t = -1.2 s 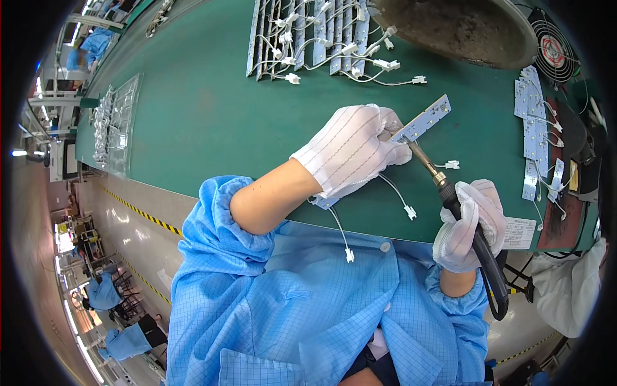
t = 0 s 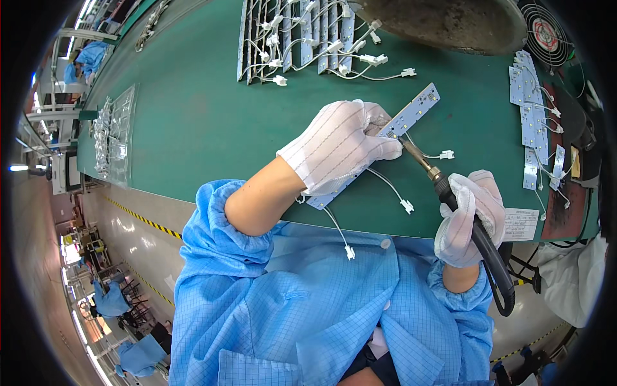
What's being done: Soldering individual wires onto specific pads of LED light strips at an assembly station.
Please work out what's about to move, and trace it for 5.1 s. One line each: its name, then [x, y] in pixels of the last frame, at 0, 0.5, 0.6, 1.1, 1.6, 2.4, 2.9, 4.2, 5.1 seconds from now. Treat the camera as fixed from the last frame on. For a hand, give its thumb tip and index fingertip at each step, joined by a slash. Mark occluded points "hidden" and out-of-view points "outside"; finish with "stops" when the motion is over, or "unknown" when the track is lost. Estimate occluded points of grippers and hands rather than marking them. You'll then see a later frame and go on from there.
black-handled soldering iron: [455, 205] [478, 194] [477, 195] [465, 199] [471, 202] [464, 201] [473, 192] [479, 179] [458, 206]
LED strip with three white wires: [374, 148] [348, 172] [353, 181] [355, 182] [355, 182] [355, 182] [343, 178] [166, 103] [166, 103]
LED strip with three white wires: hidden hidden hidden hidden hidden hidden hidden [232, 28] [396, 143]
left hand: [396, 151]/[377, 134] [396, 144]/[365, 121] [400, 145]/[376, 122] [407, 151]/[394, 136] [404, 154]/[395, 143] [399, 153]/[395, 145] [347, 191]/[336, 152] [239, 41]/[237, 33] [388, 158]/[394, 138]
right hand: [458, 203]/[467, 185] [481, 195]/[493, 180] [479, 196]/[492, 182] [460, 199]/[478, 181] [477, 213]/[485, 185] [467, 204]/[478, 182] [470, 189]/[478, 178] [479, 173]/[496, 162] [465, 207]/[467, 186]

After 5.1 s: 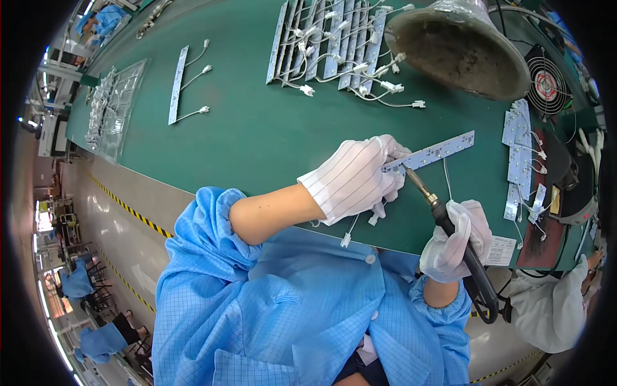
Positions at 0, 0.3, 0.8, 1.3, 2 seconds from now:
black-handled soldering iron: [448, 226] [446, 226] [445, 228] [443, 229] [464, 225]
LED strip with three white wires: [397, 165] [398, 167] [398, 166] [395, 166] [379, 172]
left hand: [389, 177]/[395, 161] [389, 178]/[396, 162] [388, 176]/[394, 162] [395, 176]/[394, 160] [364, 202]/[358, 149]
right hand: [454, 227]/[458, 209] [454, 236]/[458, 215] [453, 233]/[458, 216] [452, 236]/[457, 216] [472, 224]/[476, 211]

